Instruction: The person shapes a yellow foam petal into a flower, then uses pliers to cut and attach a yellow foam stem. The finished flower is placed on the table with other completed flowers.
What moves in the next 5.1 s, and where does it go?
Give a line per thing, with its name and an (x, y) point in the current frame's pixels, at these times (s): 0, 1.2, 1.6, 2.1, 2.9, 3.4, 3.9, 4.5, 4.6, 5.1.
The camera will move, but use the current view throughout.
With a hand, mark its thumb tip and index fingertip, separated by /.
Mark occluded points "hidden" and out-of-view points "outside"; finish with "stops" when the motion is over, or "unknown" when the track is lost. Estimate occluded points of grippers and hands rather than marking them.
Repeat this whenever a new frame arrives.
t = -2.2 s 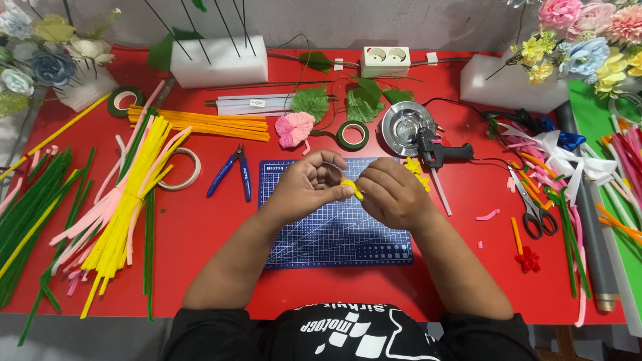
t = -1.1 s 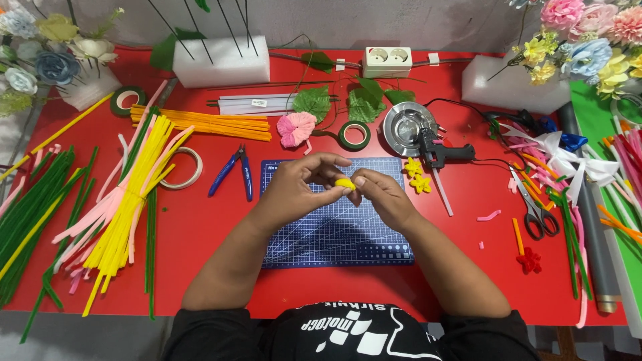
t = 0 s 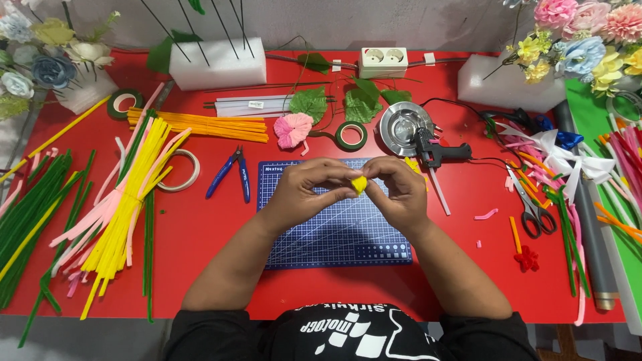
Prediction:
yellow pipe-cleaner flower: (359, 183) (362, 190) (357, 192) (362, 186) (369, 192) (364, 194) (355, 190) (362, 196) (362, 197) (355, 201)
left hand: (355, 194)/(359, 172) (359, 201)/(355, 186) (356, 199)/(346, 191) (355, 191)/(347, 180) (361, 204)/(359, 199) (354, 205)/(352, 204) (347, 193)/(343, 193) (359, 202)/(350, 205) (360, 203)/(351, 205) (349, 199)/(347, 201)
right hand: (362, 181)/(366, 175) (368, 189)/(374, 184) (364, 201)/(373, 193) (361, 199)/(373, 195) (365, 198)/(376, 206) (360, 203)/(369, 208) (359, 196)/(366, 178) (362, 198)/(368, 193) (361, 198)/(366, 196) (356, 200)/(361, 191)

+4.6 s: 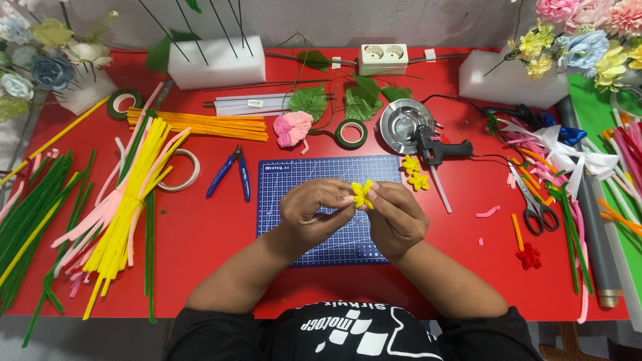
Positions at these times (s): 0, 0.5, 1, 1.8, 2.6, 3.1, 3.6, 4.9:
yellow pipe-cleaner flower: (362, 195) (354, 199) (375, 176) (350, 183) (345, 188) (346, 192) (345, 194) (345, 172)
left hand: (359, 201)/(350, 203) (348, 198)/(346, 200) (343, 184)/(338, 154) (354, 196)/(352, 174) (350, 201)/(351, 181) (350, 203)/(351, 184) (348, 206)/(352, 185) (344, 181)/(349, 156)
right hand: (361, 196)/(366, 193) (356, 198)/(361, 189) (379, 178)/(388, 179) (360, 179)/(357, 183) (357, 188)/(355, 191) (360, 196)/(365, 187) (355, 194)/(350, 187) (358, 177)/(353, 179)

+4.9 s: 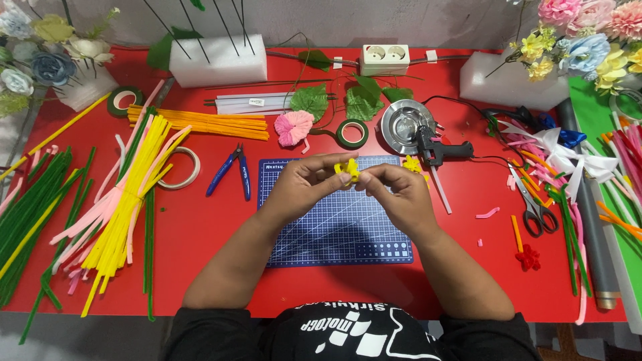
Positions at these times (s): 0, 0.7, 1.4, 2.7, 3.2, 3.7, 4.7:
yellow pipe-cleaner flower: (348, 171) (349, 186) (348, 184) (351, 192) (357, 190) (358, 178) (355, 176)
left hand: (347, 181)/(352, 156) (350, 198)/(346, 182) (348, 195)/(356, 173) (350, 200)/(350, 187) (354, 196)/(352, 184) (353, 178)/(354, 167) (349, 167)/(351, 163)
right hand: (361, 177)/(356, 179) (360, 182)/(359, 183) (363, 176)/(363, 167) (359, 186)/(359, 182) (363, 178)/(355, 188) (364, 175)/(360, 169) (364, 170)/(366, 162)

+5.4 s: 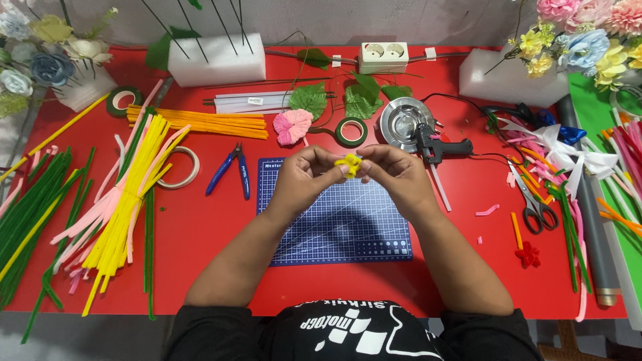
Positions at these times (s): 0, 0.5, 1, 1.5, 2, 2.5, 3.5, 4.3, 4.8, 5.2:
yellow pipe-cleaner flower: (349, 163) (335, 174) (335, 189) (338, 191) (338, 197) (339, 197) (336, 190) (336, 187) (339, 193) (340, 194)
left hand: (349, 170)/(343, 159) (333, 178)/(331, 168) (335, 186)/(334, 180) (339, 192)/(337, 184) (342, 197)/(338, 195) (343, 195)/(338, 196) (338, 190)/(328, 195) (336, 191)/(331, 184) (339, 193)/(339, 190) (340, 193)/(341, 191)
right hand: (360, 163)/(359, 150) (339, 180)/(341, 163) (340, 186)/(338, 179) (347, 194)/(346, 187) (346, 194)/(345, 193) (347, 193)/(345, 192) (345, 192)/(344, 188) (347, 188)/(348, 181) (348, 190)/(345, 187) (350, 187)/(347, 190)

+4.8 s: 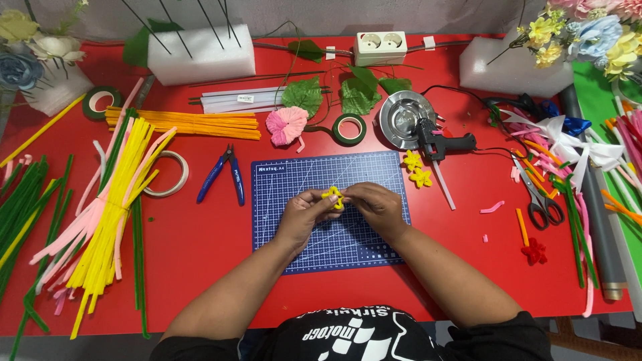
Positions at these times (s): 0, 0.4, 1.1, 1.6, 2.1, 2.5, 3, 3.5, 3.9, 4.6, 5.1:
yellow pipe-cleaner flower: (334, 198) (335, 199) (332, 192) (333, 201) (330, 193) (333, 198) (331, 196) (337, 196) (416, 158) (412, 170) (408, 179)
left hand: (334, 197)/(334, 193) (335, 197)/(336, 194) (331, 194)/(326, 182) (336, 201)/(334, 194) (329, 193)/(324, 191) (334, 199)/(323, 200) (333, 197)/(324, 197) (334, 196)/(332, 190) (329, 193)/(328, 184) (196, 172)/(187, 163) (128, 187)/(119, 184)
right hand: (343, 194)/(340, 192) (346, 192)/(342, 195) (343, 193)/(342, 186) (344, 194)/(339, 193) (343, 195)/(342, 189) (343, 194)/(339, 192) (343, 194)/(339, 194) (342, 196)/(341, 186) (426, 155)/(425, 144) (385, 165)/(386, 163) (369, 175)/(368, 173)

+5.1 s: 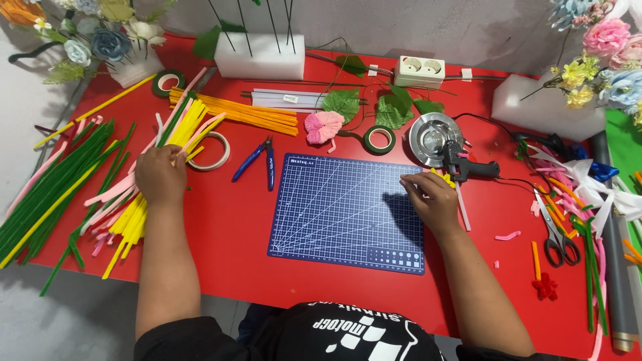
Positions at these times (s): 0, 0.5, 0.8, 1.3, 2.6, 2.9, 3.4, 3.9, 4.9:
long yellow pipe cleaner: hidden hidden hidden hidden (332, 158) (402, 173) (436, 186) (445, 182) (399, 195)
blue-handled cutting pliers: (261, 157) (261, 157) (261, 157) (261, 157) (261, 157) (261, 157) (261, 157) (275, 163) (350, 184)
left hand: (184, 155)/(177, 151) (190, 160)/(187, 160) (206, 165)/(199, 171) (190, 160)/(185, 154) (248, 175)/(252, 169) (322, 169)/(328, 164) (349, 177)/(354, 168) (289, 175)/(268, 152) (339, 207)/(346, 160)
right hand: (402, 180)/(402, 177) (362, 178)/(361, 168) (295, 156)/(295, 154) (274, 154)/(273, 151) (384, 156)/(366, 149) (415, 195)/(411, 173) (416, 182)/(406, 178) (430, 178)/(414, 170) (370, 188)/(367, 181)

